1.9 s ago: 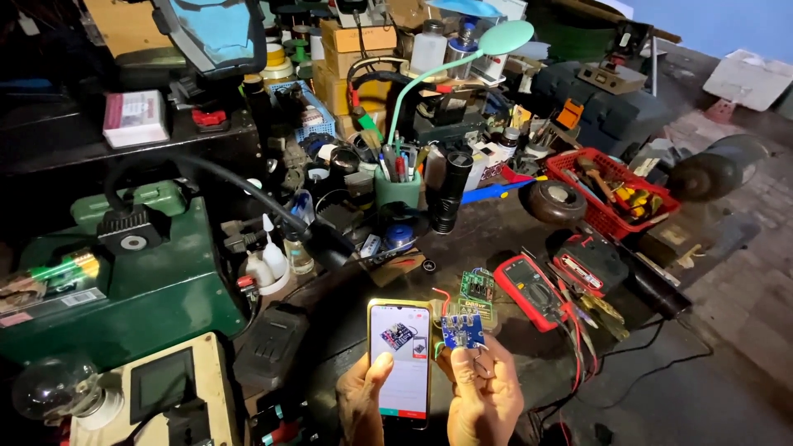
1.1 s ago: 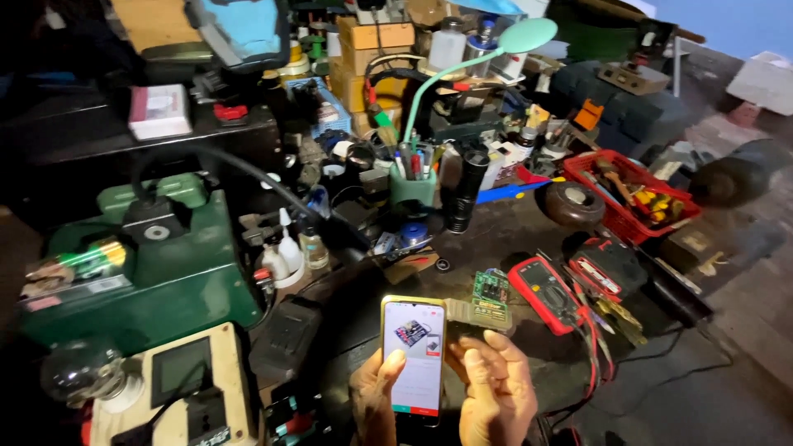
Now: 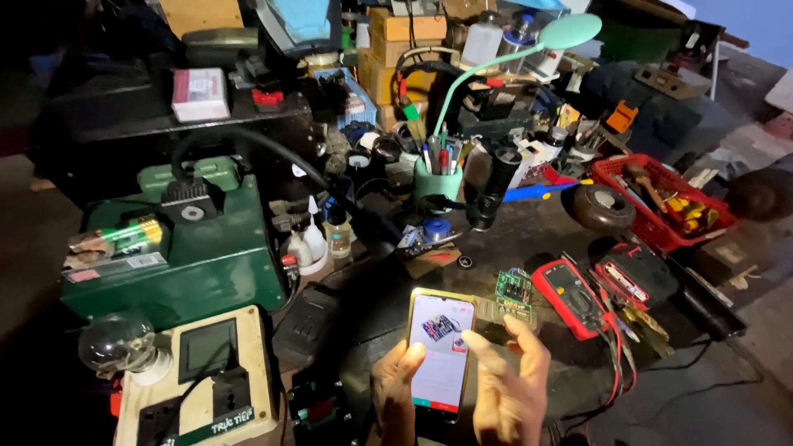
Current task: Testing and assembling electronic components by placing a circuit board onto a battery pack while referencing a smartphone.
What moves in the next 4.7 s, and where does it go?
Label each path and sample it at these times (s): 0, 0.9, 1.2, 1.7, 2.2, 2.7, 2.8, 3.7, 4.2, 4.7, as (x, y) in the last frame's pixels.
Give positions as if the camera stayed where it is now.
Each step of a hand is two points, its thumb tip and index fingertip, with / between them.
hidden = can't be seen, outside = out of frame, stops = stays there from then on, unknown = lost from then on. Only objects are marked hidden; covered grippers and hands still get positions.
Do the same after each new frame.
smartphone in yellow case: (439, 354) (405, 335) (405, 337) (418, 343) stops
blue circuit board with wires: hidden (482, 399) (482, 399) (492, 381) (501, 364) (511, 361) (517, 363) (546, 357) (556, 364) (561, 380)
left hand: (418, 347)/(431, 368) (382, 338)/(400, 330) (383, 339)/(402, 339) (394, 344)/(392, 374) (397, 344)/(407, 367) (397, 342)/(411, 365) (400, 340)/(415, 358) (405, 342)/(421, 343) (405, 341)/(422, 353) (403, 343)/(422, 350)
right hand: (471, 335)/(508, 318) (491, 363)/(482, 347) (470, 409)/(458, 371) (496, 379)/(492, 379) (525, 355)/(510, 339) (510, 379)/(517, 333) (518, 376)/(525, 345) (555, 389)/(535, 325) (556, 393)/(539, 337) (536, 377)/(539, 352)

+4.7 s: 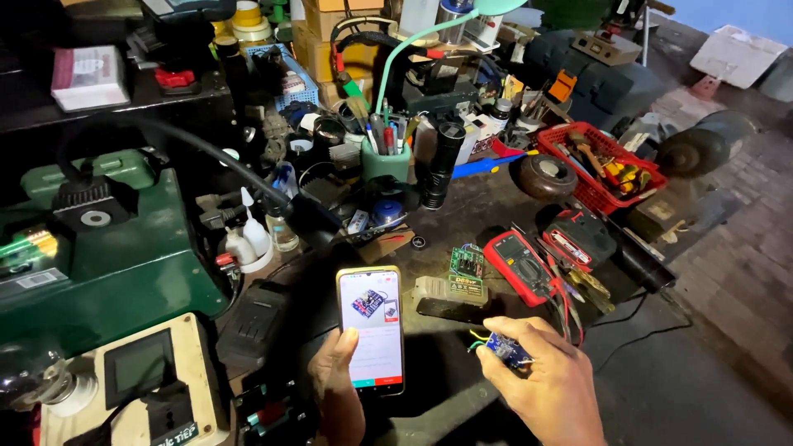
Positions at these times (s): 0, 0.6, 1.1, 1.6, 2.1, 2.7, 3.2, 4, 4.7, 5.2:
blue circuit board with wires: (507, 351) (479, 334) (464, 290) (449, 282) (439, 278) (434, 282) (437, 282) (463, 297) (472, 312) (434, 377)
left hand: (352, 333)/(374, 338) (351, 333)/(358, 360) (354, 334)/(357, 366) (357, 334)/(360, 366) (357, 334)/(357, 368) (358, 334)/(365, 363) stops
right hand: (483, 351)/(485, 326) (463, 352)/(479, 304) (457, 302)/(472, 266) (451, 294)/(464, 249) (453, 293)/(448, 262) (448, 298)/(442, 260) (452, 298)/(448, 258) (471, 322)/(477, 279) (449, 310)/(476, 298) (416, 388)/(400, 328)

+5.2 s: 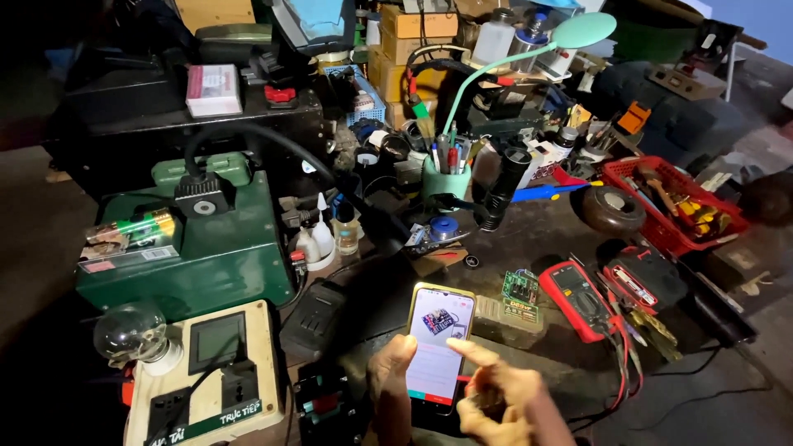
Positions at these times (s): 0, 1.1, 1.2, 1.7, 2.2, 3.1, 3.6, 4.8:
blue circuit board with wires: (486, 396) (488, 406) (472, 417) (441, 419) (431, 420) (421, 413) (423, 423) (423, 421)
left hand: (411, 340)/(419, 368) (408, 340)/(414, 373) (408, 340)/(414, 373) (409, 339)/(417, 372) (407, 342)/(422, 368) (437, 367)/(397, 349) (402, 343)/(410, 378) (404, 344)/(410, 375)
right hand: (467, 405)/(456, 342) (465, 406)/(458, 338) (450, 416)/(448, 345) (432, 419)/(444, 329) (405, 388)/(437, 320) (402, 387)/(411, 320) (426, 393)/(391, 351) (394, 363)/(432, 317)

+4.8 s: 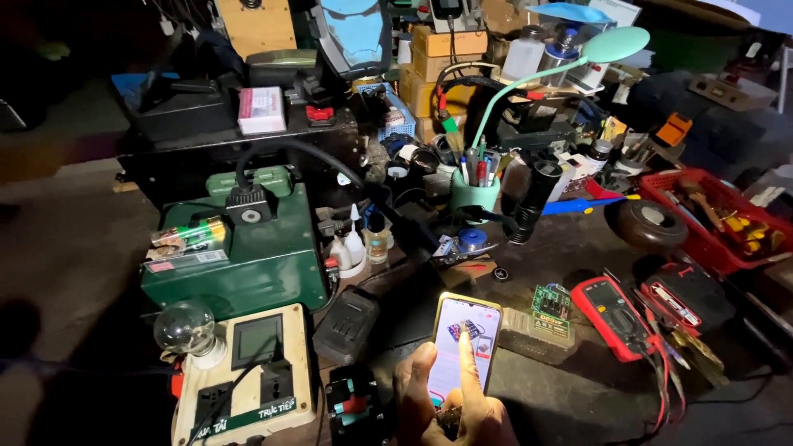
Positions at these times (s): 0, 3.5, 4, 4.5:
smartphone in yellow case: (463, 353) hidden hidden (485, 352)
right hand: (422, 364)/(459, 322) (424, 376)/(401, 350) (413, 373)/(410, 348) (441, 360)/(436, 393)

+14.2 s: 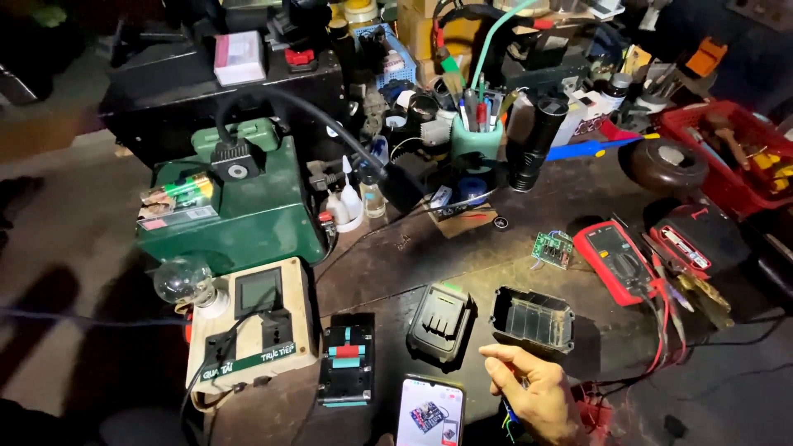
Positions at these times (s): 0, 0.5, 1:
right hand: (490, 365)/(480, 353) (471, 348)/(453, 322) (480, 329)/(448, 312)

